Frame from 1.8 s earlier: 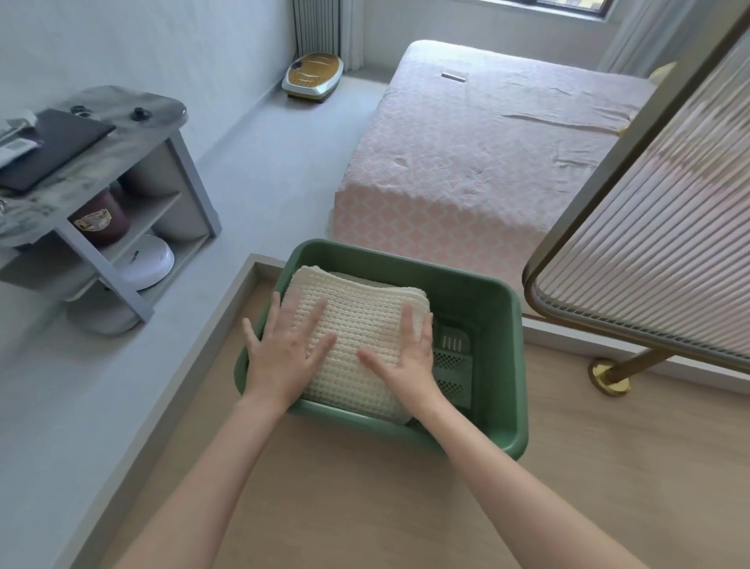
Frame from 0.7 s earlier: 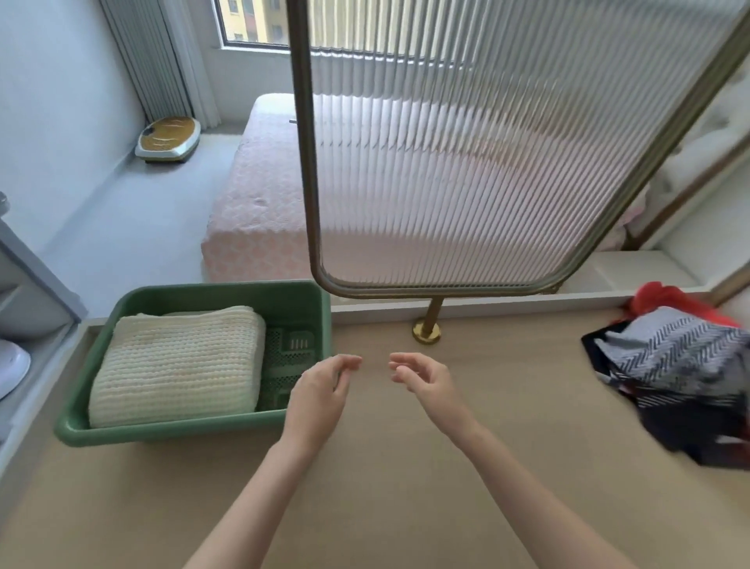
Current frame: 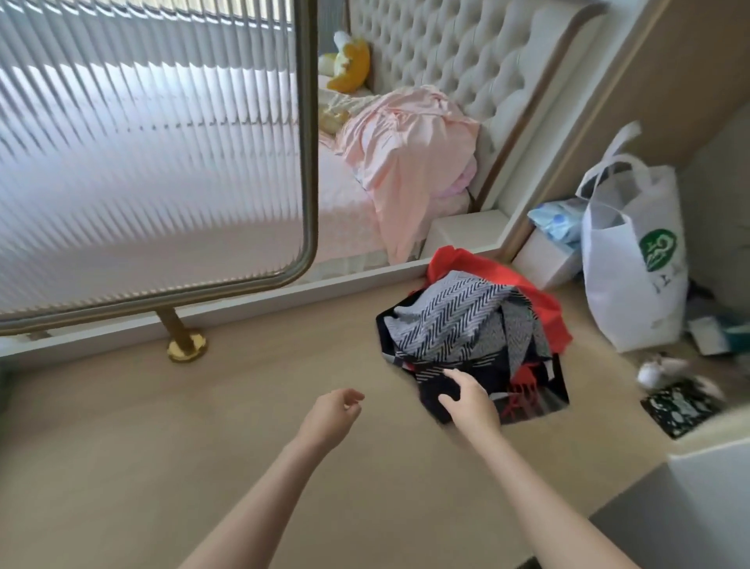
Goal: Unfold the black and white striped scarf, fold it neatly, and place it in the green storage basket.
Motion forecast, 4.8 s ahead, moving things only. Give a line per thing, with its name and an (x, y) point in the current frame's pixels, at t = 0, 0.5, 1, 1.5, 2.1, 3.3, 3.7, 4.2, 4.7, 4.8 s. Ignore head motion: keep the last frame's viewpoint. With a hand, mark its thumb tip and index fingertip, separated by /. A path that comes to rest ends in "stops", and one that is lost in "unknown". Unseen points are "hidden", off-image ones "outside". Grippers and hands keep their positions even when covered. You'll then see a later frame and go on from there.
black and white striped scarf: (466, 323) (465, 324) (457, 344) (413, 432) (411, 436) (404, 438) (372, 457) (345, 470) (292, 498) (268, 502)
left hand: (354, 404)/(363, 397) (384, 397)/(391, 393) (390, 369)/(401, 373) (257, 465)/(250, 459) (275, 529)/(289, 510) (268, 515)/(274, 511) outside outside outside outside
right hand: (442, 397)/(444, 371) (460, 359)/(466, 329) (424, 394)/(421, 404) (344, 486)/(336, 486) (248, 481)/(259, 462) (272, 504)/(280, 501) (228, 478)/(223, 489) (179, 487)/(183, 449) outside outside

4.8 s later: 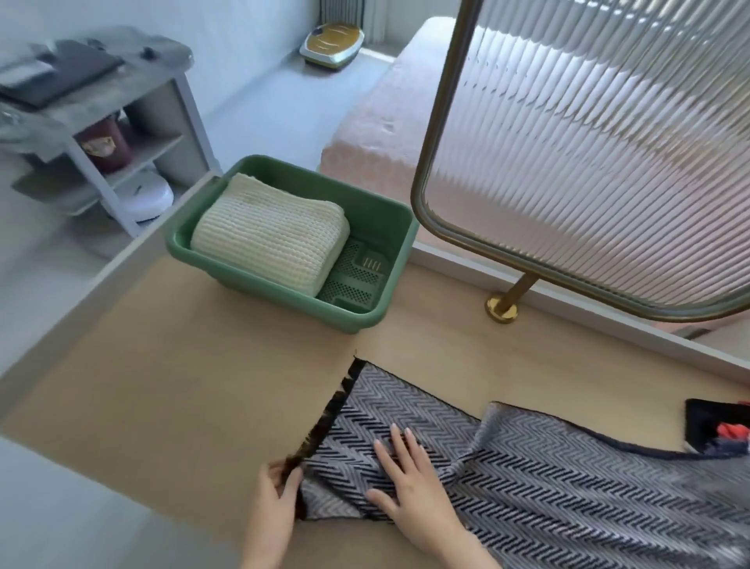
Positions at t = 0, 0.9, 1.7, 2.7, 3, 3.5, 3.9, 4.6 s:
black and white striped scarf: (568, 499) (305, 400) (287, 388) (264, 392) (321, 421) (411, 446) (429, 472) (434, 487)
left hand: (298, 470)/(291, 467) (56, 395)/(63, 395) (129, 403)/(108, 383) (156, 355)/(143, 336) (253, 421)/(257, 400) (310, 565)/(326, 526) (314, 543)/(308, 537) (334, 498)/(331, 447)
right hand: (365, 490)/(371, 431) (157, 387)/(180, 342) (193, 394)/(228, 351) (233, 399)/(265, 354) (332, 439)/(343, 412) outside/(434, 549) outside outside

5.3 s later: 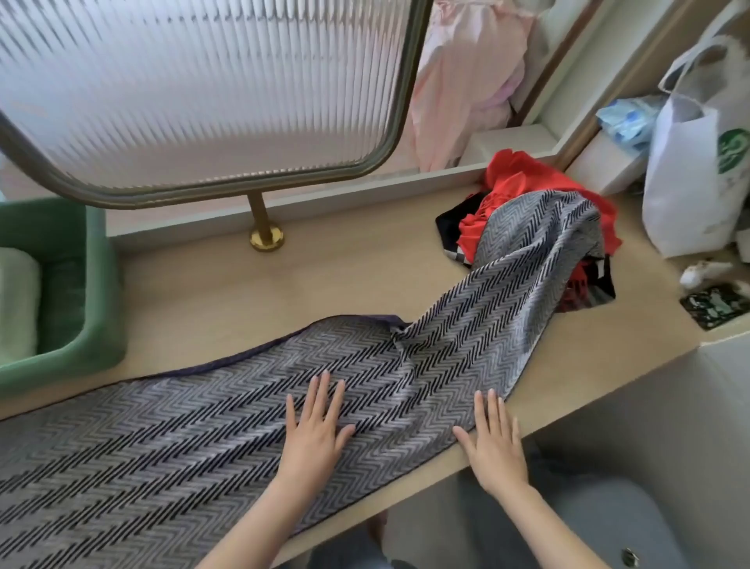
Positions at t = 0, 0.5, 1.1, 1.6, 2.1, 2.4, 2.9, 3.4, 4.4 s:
black and white striped scarf: (357, 405) (408, 397) (447, 374) (460, 375) (474, 353) (482, 345) (513, 331) (530, 319) (532, 325)
left hand: (347, 415)/(332, 384) (402, 374)/(404, 338) (420, 334)/(421, 335) (456, 313)/(443, 306) (444, 284)/(435, 285) (489, 270)/(479, 261) (530, 234)/(527, 238) (562, 229)/(555, 228) (548, 251)/(548, 246)
right hand: (457, 420)/(484, 388) (527, 376)/(550, 373) (560, 361)/(565, 368) (570, 362)/(589, 370) (587, 377)/(590, 380) (601, 341)/(610, 345) (615, 323)/(616, 327) (631, 327)/(629, 333) (626, 285)/(629, 287)

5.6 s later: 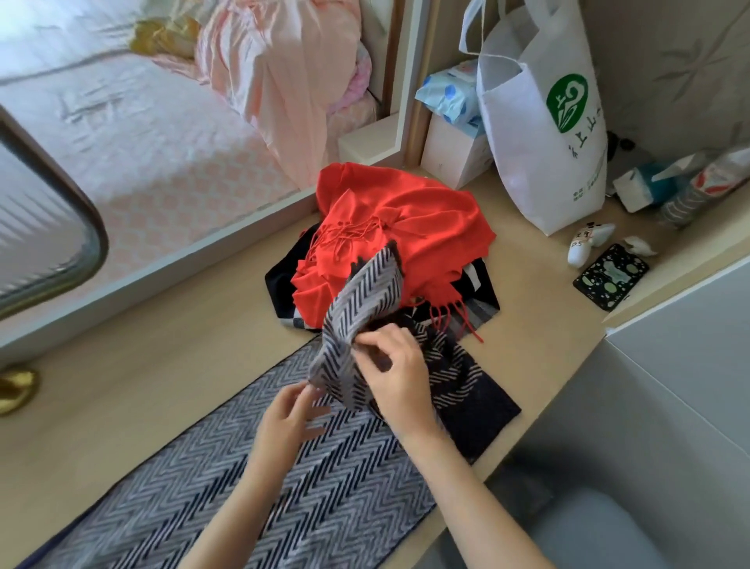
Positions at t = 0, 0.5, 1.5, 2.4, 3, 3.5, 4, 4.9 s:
black and white striped scarf: (334, 452) (309, 480) (234, 545) outside outside outside outside outside
left hand: (314, 387)/(322, 386) (300, 407)/(294, 392) (177, 551)/(197, 538) (210, 548)/(203, 531) (210, 539)/(207, 517) (212, 440)/(213, 452) (186, 472)/(193, 474) outside
right hand: (354, 345)/(354, 342) (376, 393)/(395, 359) (280, 525)/(308, 477) outside (279, 501)/(284, 499) (262, 445)/(277, 422) (245, 424)/(259, 423) (178, 457)/(189, 436)

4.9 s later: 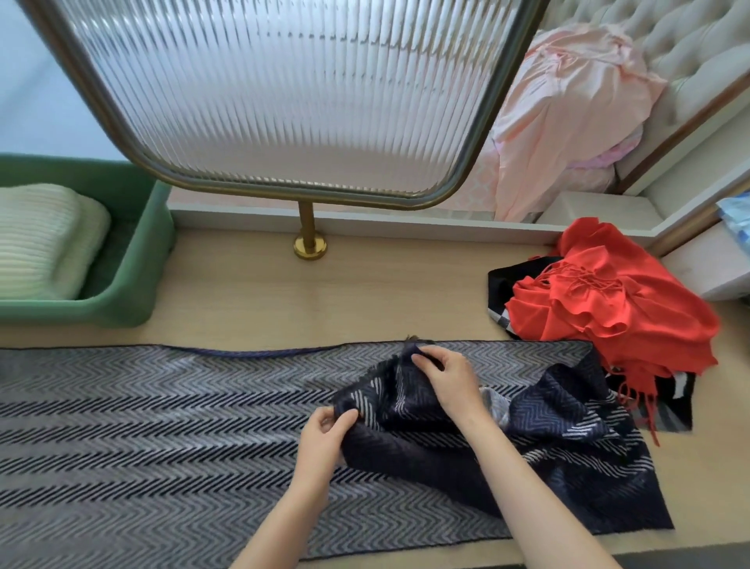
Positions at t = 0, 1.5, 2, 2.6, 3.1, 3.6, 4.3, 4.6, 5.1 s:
black and white striped scarf: (328, 440) outside outside outside outside outside (79, 460) (101, 460) (90, 461)
left hand: (355, 411)/(351, 414) outside outside outside outside outside (13, 476)/(4, 447) (44, 405)/(34, 380) (42, 406)/(25, 378)
right hand: (412, 356)/(414, 347) outside outside outside outside outside (85, 412)/(91, 379) (132, 367)/(136, 358) (140, 337)/(146, 340)

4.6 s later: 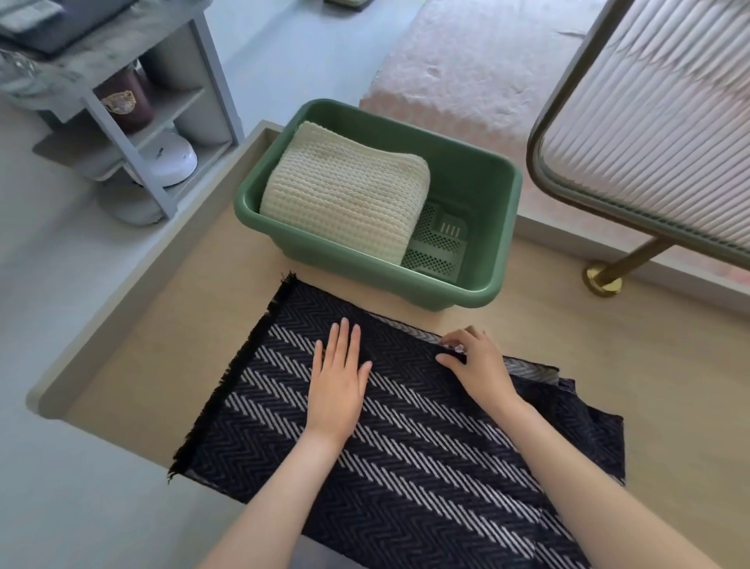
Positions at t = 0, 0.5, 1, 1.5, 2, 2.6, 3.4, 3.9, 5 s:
black and white striped scarf: (404, 434) (400, 433) (402, 429) (407, 434) (406, 439) (404, 439) (454, 450) (470, 463) (469, 457)
left hand: (366, 362)/(350, 332) (365, 363)/(348, 328) (390, 368)/(383, 334) (404, 396)/(400, 365) (402, 398)/(399, 362) (413, 419)/(409, 380) (462, 446)/(457, 401) (484, 445)/(468, 401) (539, 457)/(533, 413)
right hand: (437, 354)/(439, 345) (450, 327)/(454, 331) (453, 342)/(455, 339) (528, 389)/(531, 379) (540, 359)/(548, 364) (587, 523)/(623, 516) outside (749, 525)/outside (710, 488)/(707, 496)

